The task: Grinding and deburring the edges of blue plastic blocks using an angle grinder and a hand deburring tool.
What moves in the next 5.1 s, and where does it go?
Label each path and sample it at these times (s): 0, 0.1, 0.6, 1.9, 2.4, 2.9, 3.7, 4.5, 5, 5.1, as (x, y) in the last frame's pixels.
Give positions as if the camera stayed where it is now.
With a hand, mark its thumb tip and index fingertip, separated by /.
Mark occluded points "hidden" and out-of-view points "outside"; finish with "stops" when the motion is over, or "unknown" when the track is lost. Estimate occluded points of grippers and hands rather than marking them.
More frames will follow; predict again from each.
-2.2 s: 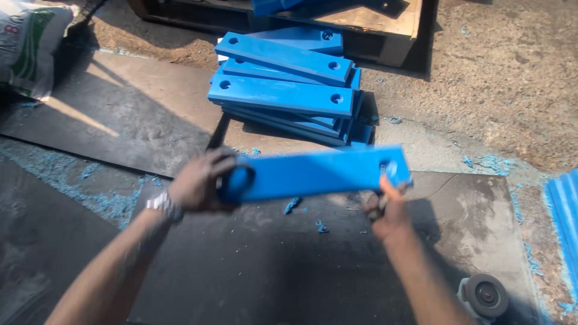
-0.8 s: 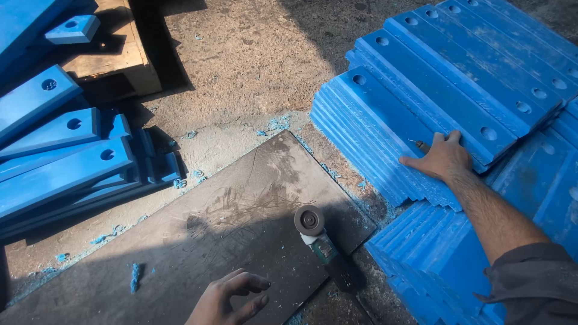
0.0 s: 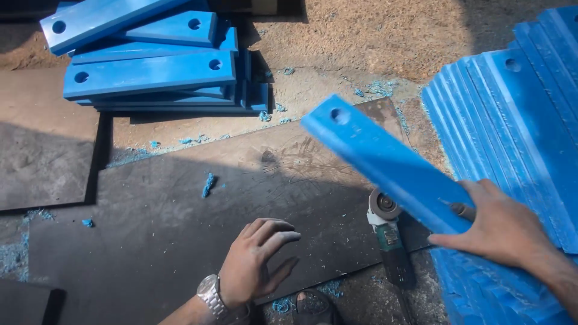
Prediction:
blue plastic block with two holes: (415, 181) (343, 206) (235, 252) (231, 244) (231, 245) (234, 242) (294, 196) (282, 194) stops
hand deburring tool: (463, 211) (399, 232) (263, 251) (303, 229) (310, 233) (316, 237) (255, 223) hidden hidden hidden
left hand: (293, 262)/(297, 235) (293, 270)/(300, 232) (226, 291)/(232, 232) (266, 265)/(257, 219) (266, 266)/(257, 220) (211, 277)/(201, 228) (253, 250)/(234, 208) stops
right hand: (435, 244)/(468, 186) (389, 266)/(407, 195) (282, 272)/(274, 229) (320, 237)/(329, 236) (301, 233)/(307, 229) (327, 244)/(335, 240) (279, 238)/(276, 225) (261, 237)/(264, 232) (254, 211)/(267, 205) (267, 215)/(283, 210)

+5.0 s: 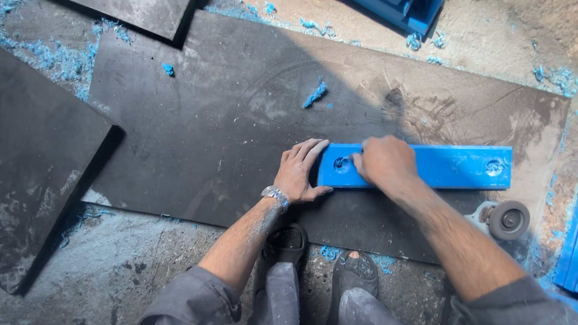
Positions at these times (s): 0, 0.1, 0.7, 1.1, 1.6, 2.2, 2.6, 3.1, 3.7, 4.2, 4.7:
blue plastic block with two holes: (415, 167) (418, 170) (412, 166) (423, 170) (402, 165) (358, 170) (339, 174) stops
angle grinder: (488, 227) (488, 227) (488, 227) (483, 251) (490, 260) (525, 274) (539, 258) (527, 250) (480, 231) (476, 235) (527, 253)
left hand: (329, 193)/(326, 140) (330, 193)/(327, 140) (341, 178)/(342, 166) (352, 203)/(366, 160) (316, 187)/(338, 148) (306, 175)/(320, 154) (293, 174)/(305, 157) stops
right hand: (354, 159)/(371, 160) (370, 173)/(387, 174) (366, 242)/(375, 228) (438, 257)/(483, 267) (456, 272)/(456, 260) (475, 281)/(457, 262) (483, 258)/(475, 248) (472, 252)/(466, 242) (414, 244)/(412, 226) (410, 247)/(414, 227) (477, 253)/(469, 238)

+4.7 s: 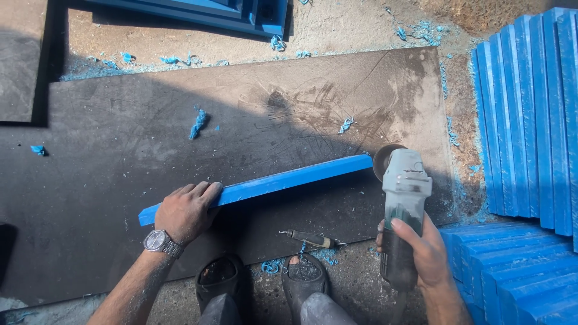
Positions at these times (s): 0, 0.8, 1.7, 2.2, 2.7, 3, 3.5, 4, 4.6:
blue plastic block with two holes: (258, 187) (259, 186) (338, 174) (338, 176) (335, 177) stops
angle grinder: (403, 215) (300, 234) (407, 217) (355, 228) (391, 221) (332, 235) (352, 231) (295, 242) (297, 240)
left hand: (210, 203)/(217, 184) (211, 203)/(215, 184) (276, 194)/(284, 178) (248, 211)/(251, 187) (245, 212)/(248, 188) (243, 211)/(245, 188) stops
right hand: (395, 221)/(392, 207) (301, 252)/(298, 236) (400, 223)/(398, 211) (340, 242)/(348, 220) (374, 224)/(374, 215) (321, 244)/(327, 220) (338, 239)/(341, 225) (281, 263)/(287, 237) (284, 260)/(290, 240)

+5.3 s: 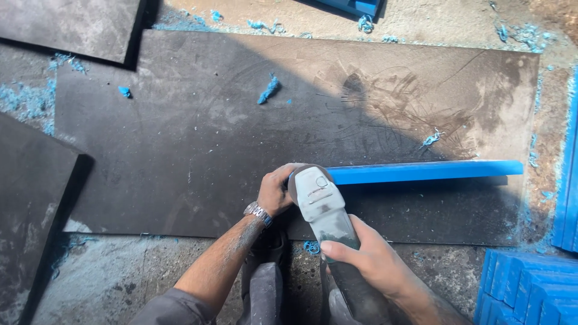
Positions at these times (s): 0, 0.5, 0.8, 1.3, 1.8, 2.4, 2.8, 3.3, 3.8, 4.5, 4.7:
blue plastic block with two holes: (405, 172) (398, 175) (398, 174) (398, 170) (400, 171) (493, 183) (549, 324) (482, 267) (465, 262) stops
angle grinder: (332, 230) (510, 227) (529, 237) (342, 230) (491, 231) (571, 293) outside outside outside outside outside
left hand: (301, 185)/(305, 168) (296, 186)/(308, 167) (294, 184)/(307, 166) (300, 184)/(304, 166) (294, 183)/(306, 165) (392, 205)/(407, 171) (507, 323)/outside (449, 281)/(502, 276) (440, 278)/(497, 273) (436, 278)/(505, 278) (446, 287)/(495, 272)
right hand: (328, 244)/(326, 231) (511, 218)/(490, 217) (533, 233)/(511, 227) (340, 246)/(336, 229) (495, 219)/(472, 219) (559, 309)/(535, 270) outside outside outside outside outside

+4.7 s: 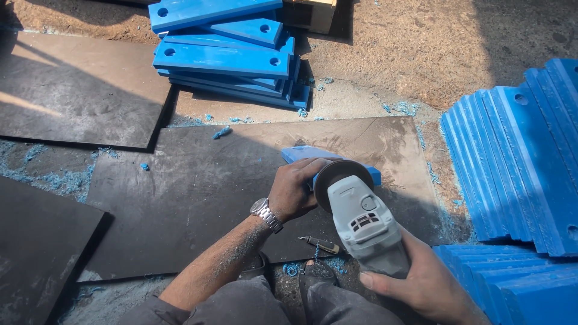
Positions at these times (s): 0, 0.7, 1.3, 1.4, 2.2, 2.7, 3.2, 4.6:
blue plastic block with two holes: (325, 166) (330, 172) (341, 172) (343, 173) (328, 152) (306, 195) (312, 201) (313, 206)
angle grinder: (372, 242) (431, 245) (415, 254) (435, 258) (449, 263) (422, 250) (411, 239) (418, 236)
left hand: (331, 192)/(334, 165) (325, 193)/(339, 170) (351, 204)/(362, 175) (349, 205)/(363, 175) (307, 161)/(309, 143) (327, 200)/(333, 188) (261, 204)/(263, 194) (262, 210)/(263, 198)
right hand: (371, 276)/(376, 236) (423, 270)/(417, 244) (427, 291)/(409, 265) (444, 285)/(429, 266) (443, 272)/(434, 257) (413, 249)/(417, 241) (400, 235)/(407, 231) (403, 230)/(409, 230)

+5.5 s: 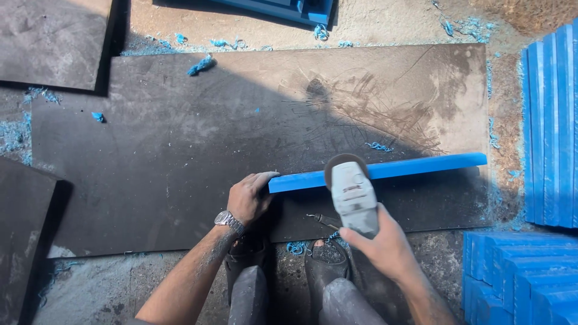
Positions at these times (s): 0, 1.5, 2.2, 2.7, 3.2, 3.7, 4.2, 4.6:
blue plastic block with two holes: (377, 172) (378, 171) (376, 172) (378, 173) (375, 170) (371, 166) (361, 142) (365, 142)
angle grinder: (359, 221) (316, 232) (326, 222) (340, 219) (351, 219) (435, 233) (416, 235) (403, 242)
left hand: (272, 193)/(277, 172) (274, 195)/(277, 175) (274, 195)/(277, 173) (276, 194)/(279, 173) (273, 196)/(276, 174) (266, 196)/(259, 186) (292, 172)/(288, 124) (291, 188)/(288, 164)
right hand: (344, 228)/(359, 206) (304, 247)/(309, 221) (314, 229)/(314, 220) (325, 214)/(329, 219) (342, 221)/(342, 220) (434, 235)/(425, 229) (415, 242)/(404, 231) (402, 256)/(395, 232)

